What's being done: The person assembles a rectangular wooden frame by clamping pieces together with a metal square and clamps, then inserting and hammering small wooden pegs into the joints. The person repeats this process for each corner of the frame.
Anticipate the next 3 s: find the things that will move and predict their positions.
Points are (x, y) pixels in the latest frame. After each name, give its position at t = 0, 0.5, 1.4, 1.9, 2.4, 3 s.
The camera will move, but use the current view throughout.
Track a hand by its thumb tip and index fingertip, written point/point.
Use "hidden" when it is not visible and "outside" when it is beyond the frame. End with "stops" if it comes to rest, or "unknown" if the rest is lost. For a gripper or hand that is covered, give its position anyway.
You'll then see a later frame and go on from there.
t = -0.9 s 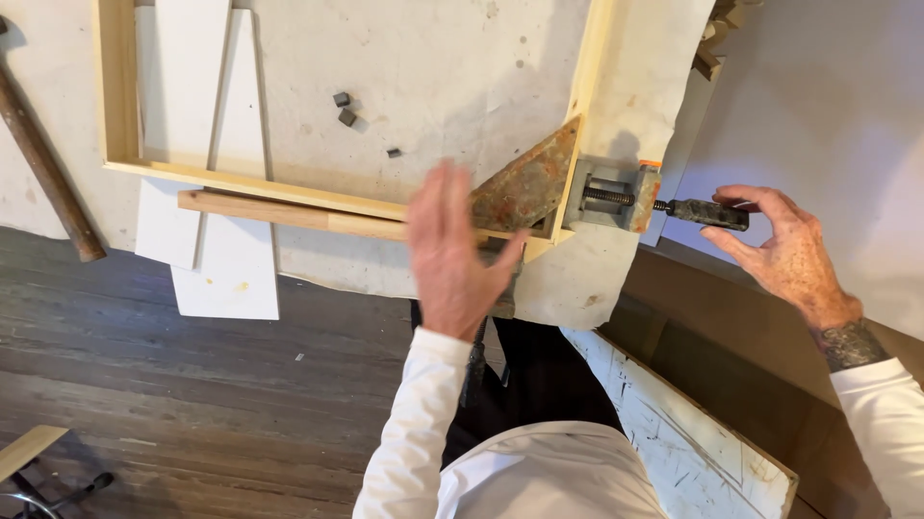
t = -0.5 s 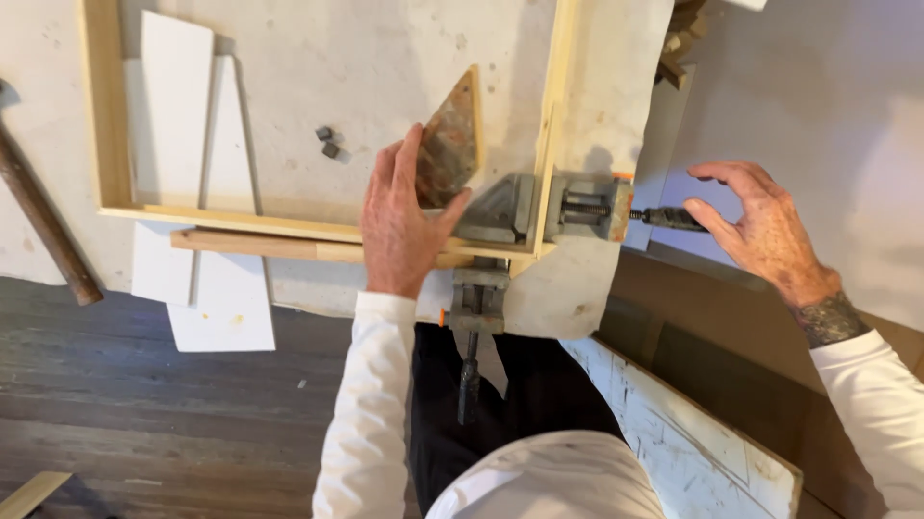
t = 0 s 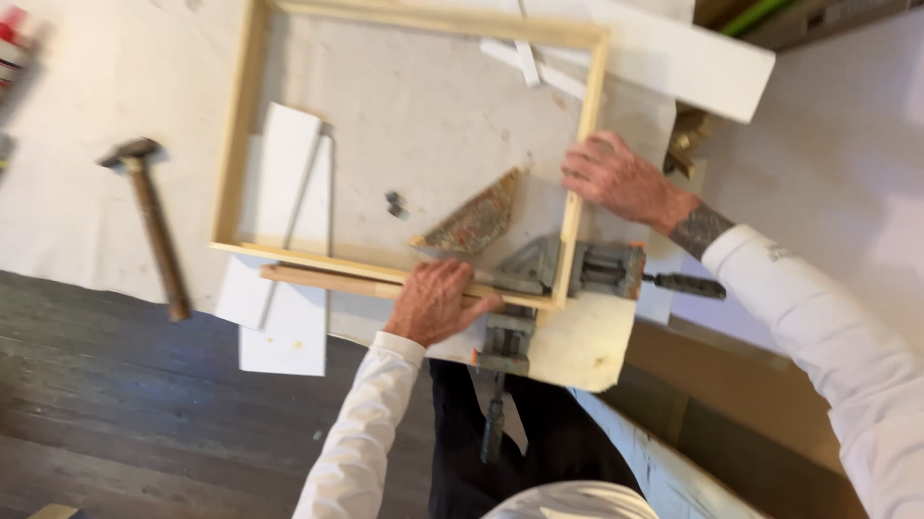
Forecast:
rectangular wooden frame: (411, 151) (307, 148) outside outside outside outside
left hand: (498, 306)/(467, 285) (326, 324)/(307, 223) unknown
right hand: (572, 181)/(573, 182) outside unknown

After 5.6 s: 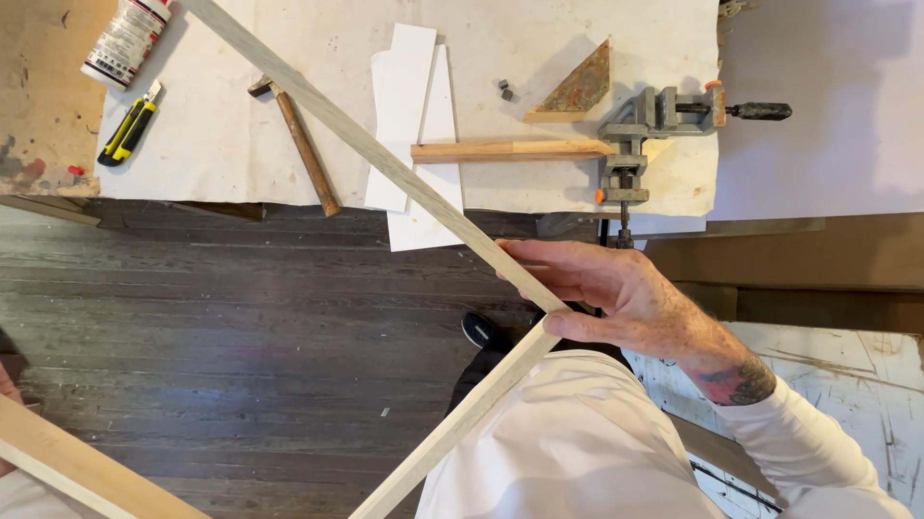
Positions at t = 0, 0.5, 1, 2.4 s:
rectangular wooden frame: (245, 296) (244, 305) (220, 190) outside
right hand: (553, 336)/(514, 247) (604, 349)/(512, 238) (569, 304)/(541, 212) outside

